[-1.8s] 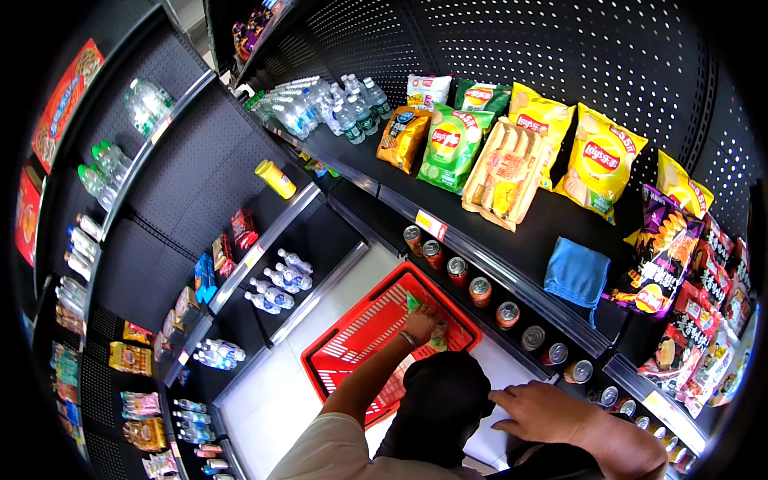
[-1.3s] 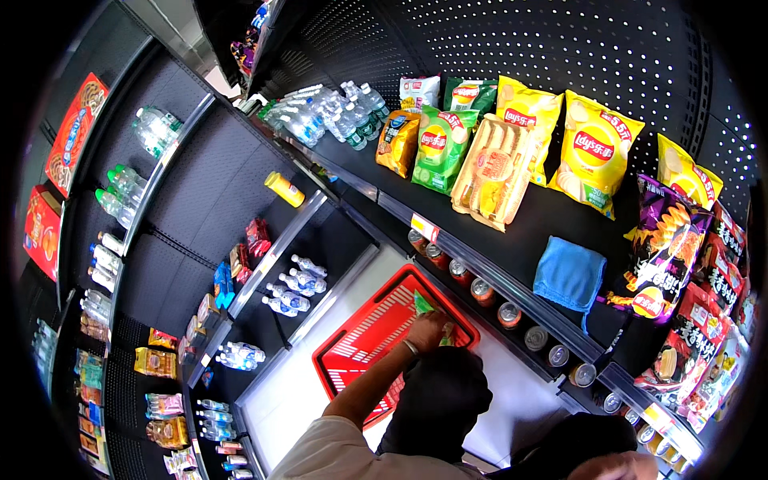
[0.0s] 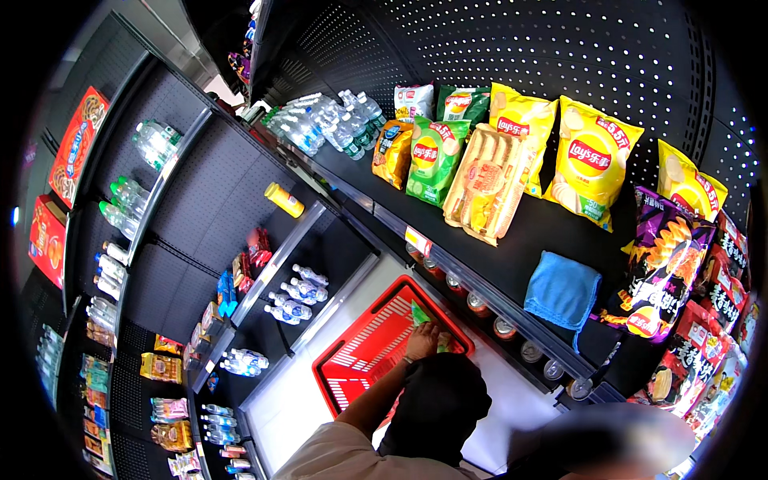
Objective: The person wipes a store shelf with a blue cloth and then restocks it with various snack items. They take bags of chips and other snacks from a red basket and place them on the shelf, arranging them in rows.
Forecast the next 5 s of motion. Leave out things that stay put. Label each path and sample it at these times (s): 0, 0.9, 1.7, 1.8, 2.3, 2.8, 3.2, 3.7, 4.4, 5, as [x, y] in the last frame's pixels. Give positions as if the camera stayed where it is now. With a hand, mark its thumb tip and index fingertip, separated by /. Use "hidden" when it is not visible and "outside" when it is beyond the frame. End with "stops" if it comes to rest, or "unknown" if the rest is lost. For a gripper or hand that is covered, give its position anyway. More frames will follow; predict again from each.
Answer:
green Lay's chip bag: [430, 326] [410, 333] [439, 305] [464, 294] [492, 228] [500, 209] [568, 199] [578, 199] [565, 211] [565, 213]
blue cloth: [562, 292] [562, 292] [562, 292] [562, 292] [562, 292] [562, 292] [562, 292] [562, 292] [548, 302] [557, 312]
left hand: [437, 338]/[438, 326] [415, 336]/[417, 329] [412, 294]/[414, 293] [438, 280]/[434, 270] [466, 231]/[476, 227] [486, 212]/[490, 208] [547, 199]/[546, 195] [562, 199]/[559, 197] [550, 201]/[537, 198] [549, 203]/[523, 185]
right hand: outside [489, 389]/[485, 375] [445, 346]/[502, 285] [470, 326]/[521, 280] [553, 284]/[555, 259] [548, 328]/[569, 320] [571, 296]/[603, 252] [570, 287]/[603, 247] [550, 309]/[579, 267] [574, 339]/[574, 317]

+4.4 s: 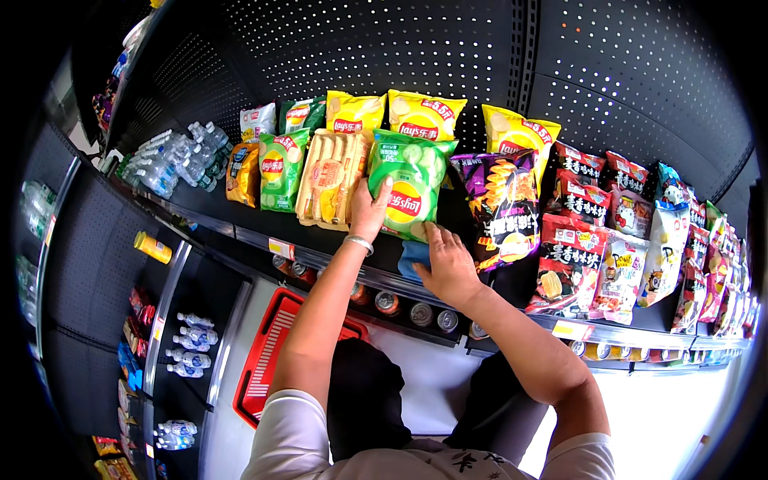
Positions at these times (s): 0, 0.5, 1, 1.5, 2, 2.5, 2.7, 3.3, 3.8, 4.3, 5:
blue cloth: [414, 259] [425, 269] [447, 280] [457, 281] [659, 295] [649, 294] [654, 318] stops
purple chip bag: [502, 208] [502, 208] [502, 208] [502, 208] [502, 208] [502, 208] [502, 208] [492, 206] [474, 203] [338, 306] [335, 346]
red shopping basket: [288, 358] [288, 358] [288, 358] [307, 368] [307, 367] [326, 376] [327, 374] [316, 372] stops
left hand: [392, 178]/[381, 181] [391, 180]/[366, 172] [325, 360]/[320, 355] [352, 377]/[351, 373] [338, 380]/[335, 372] [378, 377]/[379, 366] [379, 377]/[377, 364] [487, 234]/[468, 222] [469, 240]/[451, 217] [330, 324]/[326, 311] [331, 353]/[318, 347]
right hand: [420, 267]/[432, 223] [452, 283]/[443, 265] [483, 289]/[461, 272] [499, 292]/[478, 274] [672, 312]/[673, 301] [642, 298]/[648, 280] [583, 264]/[593, 232] [519, 228]/[540, 201] [499, 231]/[530, 203] [381, 346]/[377, 304] [389, 321]/[377, 298]

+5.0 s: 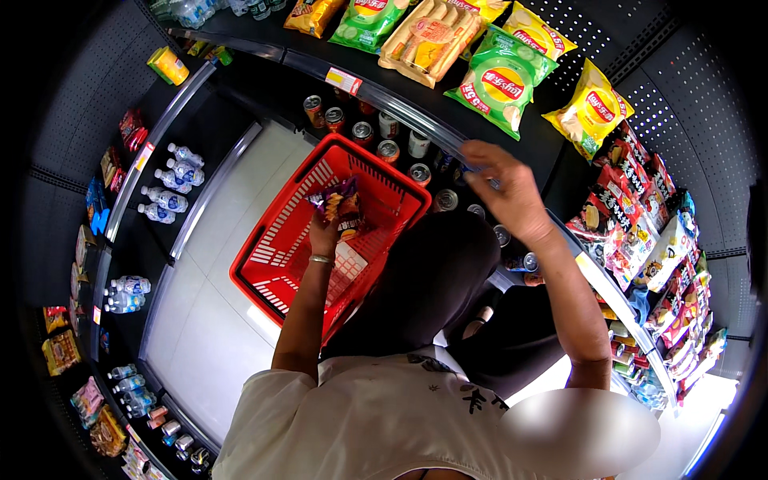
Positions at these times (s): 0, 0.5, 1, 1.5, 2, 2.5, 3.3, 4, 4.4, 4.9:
yellow Lay's chip bag: [592, 110] [594, 114] [590, 112] [574, 114] [600, 133] [447, 130] [357, 213] stops
red and black snack bag: [602, 211] [602, 211] [602, 211] [602, 211] [602, 211] [602, 211] [602, 211] [591, 213] [591, 206] [589, 159]
left hand: [335, 215]/[320, 206] [485, 123]/[490, 107] [562, 133]/[555, 102] [570, 124]/[556, 109] [607, 138]/[591, 107] [432, 127]/[423, 110] [339, 211]/[320, 207] [582, 194]/[580, 173] [586, 206]/[582, 191] [589, 161]/[585, 155]
right hand: [470, 177]/[468, 150] [582, 147]/[600, 143] [575, 142]/[604, 147] [574, 137]/[580, 148] [618, 148]/[617, 141] [531, 158]/[539, 141] [552, 168]/[556, 152] [629, 220]/[640, 229] [607, 227]/[620, 228] [598, 182]/[606, 176]

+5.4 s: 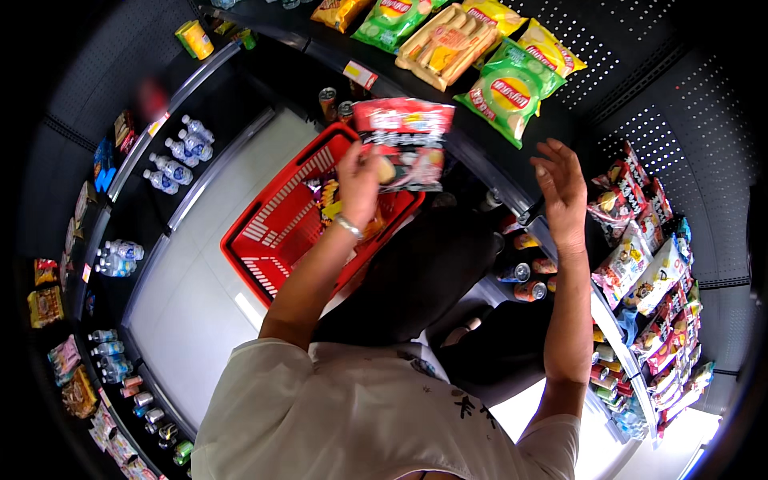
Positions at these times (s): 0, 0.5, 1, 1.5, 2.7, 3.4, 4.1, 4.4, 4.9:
red and black snack bag: [403, 145] [369, 225] hidden hidden hidden [350, 221] stops
red and black snack bag: [612, 206] [612, 206] [616, 193] [607, 200] [449, 154] [304, 230] hidden hidden hidden
red and black snack bag: [628, 175] [628, 175] [628, 175] [628, 175] [628, 175] [628, 175] [621, 176] [612, 171] [590, 164]
left hand: [376, 147]/[377, 149] [355, 224]/[349, 216] [406, 152]/[411, 137] [595, 200]/[594, 178] [441, 142]/[442, 135] [286, 226]/[280, 226] [404, 125]/[407, 102] [581, 176]/[588, 159] [575, 171]/[572, 149]
right hand: [539, 167]/[550, 144] [538, 173]/[542, 155] [607, 186]/[620, 181] [625, 214]/[640, 213] [505, 170]/[507, 158] [496, 177]/[493, 159] [604, 178]/[624, 184] [610, 182]/[629, 197] [600, 173]/[615, 185]

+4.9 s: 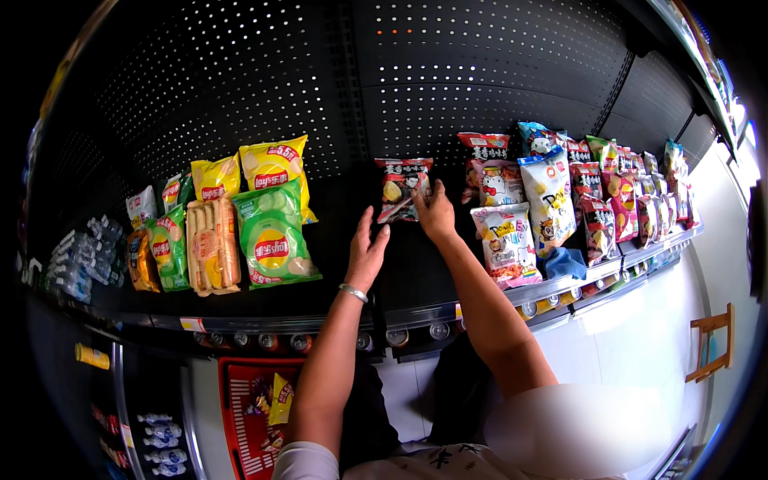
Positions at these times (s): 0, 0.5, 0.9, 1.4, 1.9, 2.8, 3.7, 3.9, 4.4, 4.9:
red and black snack bag: [403, 188] [367, 211] [353, 240] [272, 423] [290, 448] [300, 427] hidden hidden hidden [293, 446]
white and pink snack bag: [506, 245] [506, 245] [506, 245] [506, 245] [506, 245] [506, 245] [481, 235] [462, 244] [385, 243] [238, 432]
left hand: [387, 227]/[370, 207] [362, 220]/[355, 218] [324, 279]/[309, 261] [265, 439]/[256, 432] [283, 460]/[278, 454] [289, 433]/[281, 428] [433, 278]/[429, 256] [425, 268]/[416, 252] [385, 267]/[372, 251] [252, 446]/[236, 439]
right hand: [412, 192]/[437, 179] [385, 216]/[389, 198] [352, 253]/[350, 237] [273, 401]/[261, 394] [290, 390]/[276, 383] [390, 292]/[380, 276] [490, 233]/[512, 233] [467, 239]/[485, 234] [413, 246]/[414, 223] [330, 333]/[310, 312]

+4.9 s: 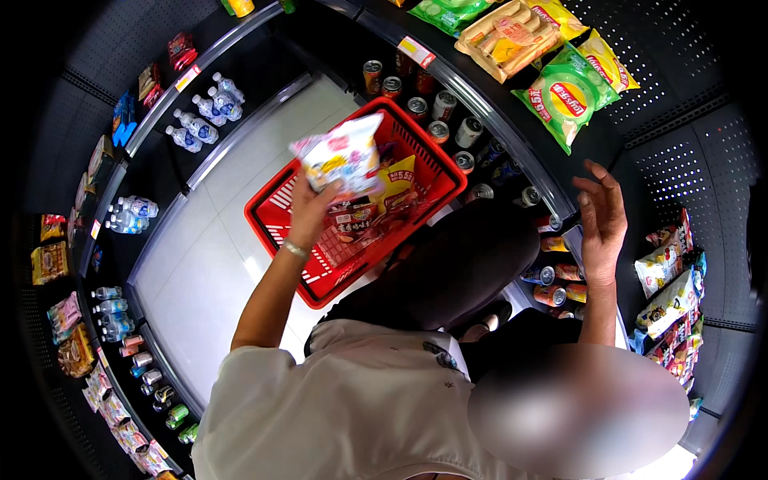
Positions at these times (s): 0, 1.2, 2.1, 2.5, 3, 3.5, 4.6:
white and pink snack bag: [341, 157] [336, 222] hidden hidden hidden [347, 249] hidden
Hello Kitty snack bag: [659, 268] [661, 256] [641, 238] [615, 180] [411, 127] [295, 198] hidden
left hand: [341, 181]/[330, 161] [333, 249]/[332, 245] [437, 145]/[442, 139] [579, 173]/[582, 151] [398, 140]/[393, 123] [291, 212]/[281, 202] [615, 224]/[622, 212]
right hand: [584, 194]/[592, 168] [655, 225]/[666, 224] [641, 247]/[646, 262] [619, 207]/[635, 196] [552, 198]/[563, 165] [556, 192]/[560, 165] [657, 237]/[669, 251]

